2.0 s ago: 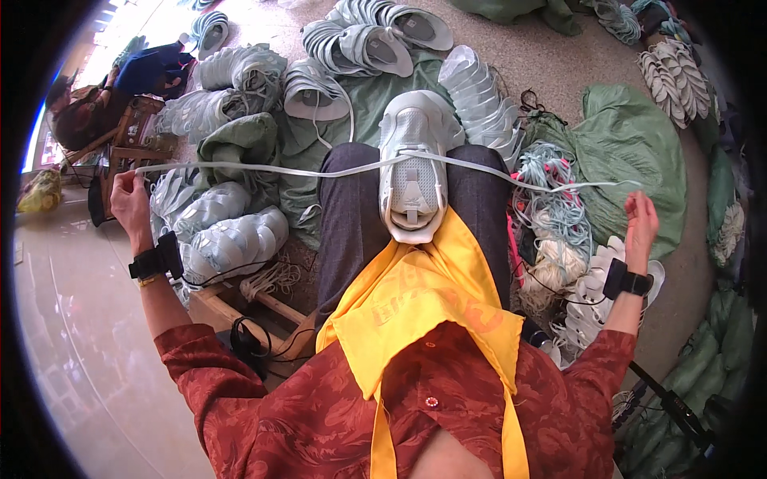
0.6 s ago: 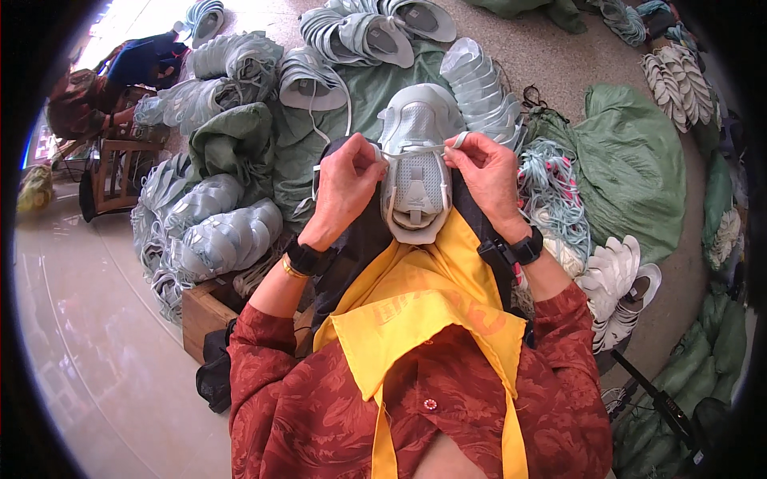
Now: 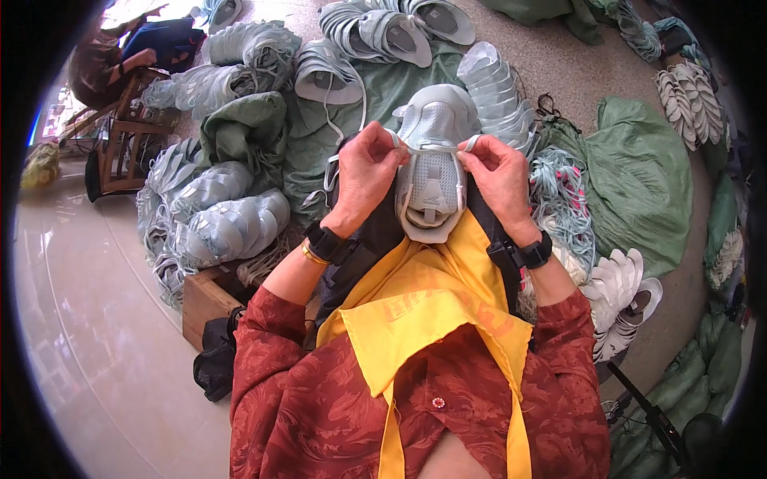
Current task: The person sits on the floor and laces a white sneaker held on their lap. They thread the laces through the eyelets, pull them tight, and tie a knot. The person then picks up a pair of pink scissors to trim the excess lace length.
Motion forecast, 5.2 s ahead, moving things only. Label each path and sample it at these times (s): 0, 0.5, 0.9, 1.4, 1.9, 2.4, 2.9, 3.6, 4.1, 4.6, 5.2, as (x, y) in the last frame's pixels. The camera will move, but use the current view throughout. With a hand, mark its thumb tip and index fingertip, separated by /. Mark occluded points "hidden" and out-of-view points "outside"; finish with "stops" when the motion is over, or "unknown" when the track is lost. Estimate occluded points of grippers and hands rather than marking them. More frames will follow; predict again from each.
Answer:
white shoelace: (430, 147) (433, 147) (433, 148) (433, 150) (431, 148) (420, 146) (437, 153) (432, 159) (430, 160) (432, 162) (437, 161)
left hand: (401, 149)/(392, 151) (408, 150)/(394, 147) (409, 151)/(397, 146) (416, 165)/(405, 153) (410, 163)/(407, 152) (407, 166)/(406, 155) (414, 165)/(410, 158) (287, 149)/(285, 167) (314, 150)/(301, 142) (407, 152)/(402, 155) (420, 165)/(413, 155)
right hand: (461, 153)/(461, 149) (460, 150)/(468, 148) (453, 165)/(462, 153) (464, 162)/(466, 159) (453, 160)/(455, 157) (420, 160)/(426, 155) (472, 161)/(477, 168) (569, 197)/(572, 203) (613, 233)/(613, 233) (618, 239)/(618, 238) (638, 248)/(636, 247)

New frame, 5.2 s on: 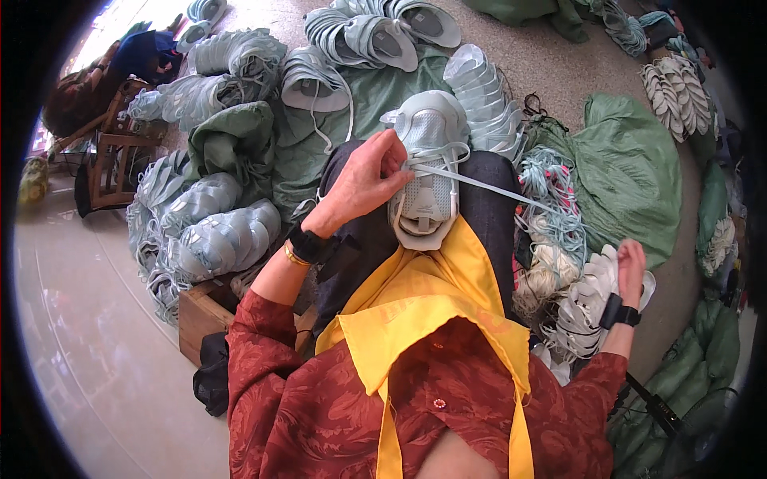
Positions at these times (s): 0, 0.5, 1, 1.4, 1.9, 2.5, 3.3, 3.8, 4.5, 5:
left hand: (409, 172)/(402, 163) (410, 181)/(395, 179) (375, 175)/(365, 168) (321, 191)/(309, 188) (330, 194)/(317, 190) (317, 180)/(306, 179) (246, 201)/(240, 198) (170, 204)/(166, 205) (164, 182)/(163, 179) (331, 230)/(327, 231)
right hand: (629, 242)/(627, 241) (448, 155)/(446, 141) (455, 157)/(453, 152) (461, 181)/(457, 161) (463, 190)/(467, 176) (453, 176)/(456, 163) (577, 209)/(575, 202) (613, 234)/(610, 225) (585, 230)/(583, 234) (532, 215)/(527, 209)

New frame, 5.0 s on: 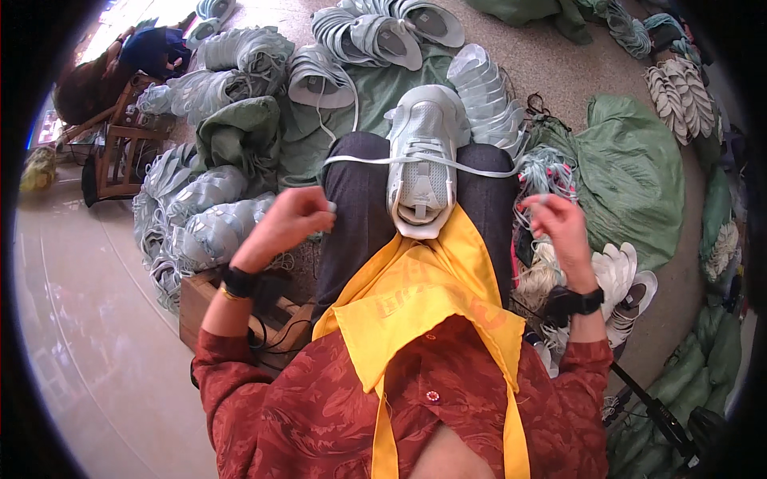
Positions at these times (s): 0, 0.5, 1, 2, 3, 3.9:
left hand: (332, 217)/(328, 219) (382, 163)/(377, 164) (383, 162)/(382, 162) (385, 160)/(381, 158) (398, 162)/(390, 157) (399, 171)/(393, 160)
right hand: (531, 208)/(526, 202) (461, 160)/(456, 143) (459, 157)/(456, 149) (452, 164)/(457, 162) (455, 172)/(451, 164) (408, 166)/(408, 159)

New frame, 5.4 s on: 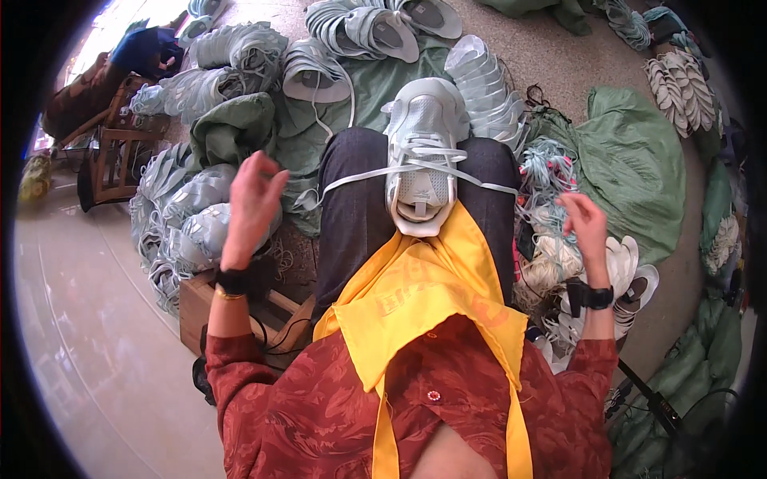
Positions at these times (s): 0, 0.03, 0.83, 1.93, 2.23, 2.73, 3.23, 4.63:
white shoelace: (423, 165) (423, 165) (426, 162) (425, 160) (421, 164) (419, 166) (420, 160) (453, 180)
left hand: (285, 174)/(274, 172) (298, 171)/(287, 166) (404, 173)/(393, 165) (394, 180)/(382, 176) (350, 187)/(338, 184) (352, 186)/(344, 185) (353, 192)/(344, 193) (393, 185)/(386, 188)
right hand: (571, 204)/(567, 202) (559, 198)/(555, 194) (472, 180)/(477, 180) (456, 172)/(456, 156) (455, 171)/(460, 166) (468, 186)/(471, 185) (472, 125)/(475, 121) (539, 179)/(548, 195)

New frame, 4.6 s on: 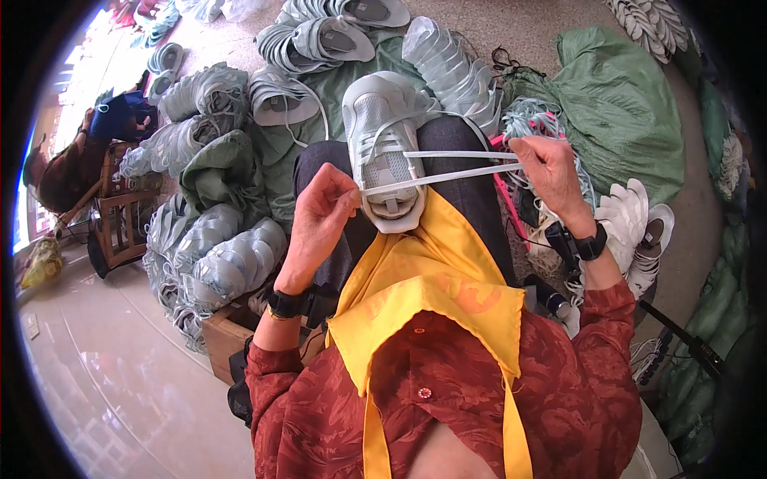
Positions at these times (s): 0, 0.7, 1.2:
white shoelace: (419, 168) (394, 151) (383, 146)
left hand: (359, 190)/(354, 194) (383, 191)/(372, 186) (373, 180)/(365, 175)
right hand: (508, 143)/(526, 157) (400, 189)/(396, 181) (405, 166)/(412, 160)

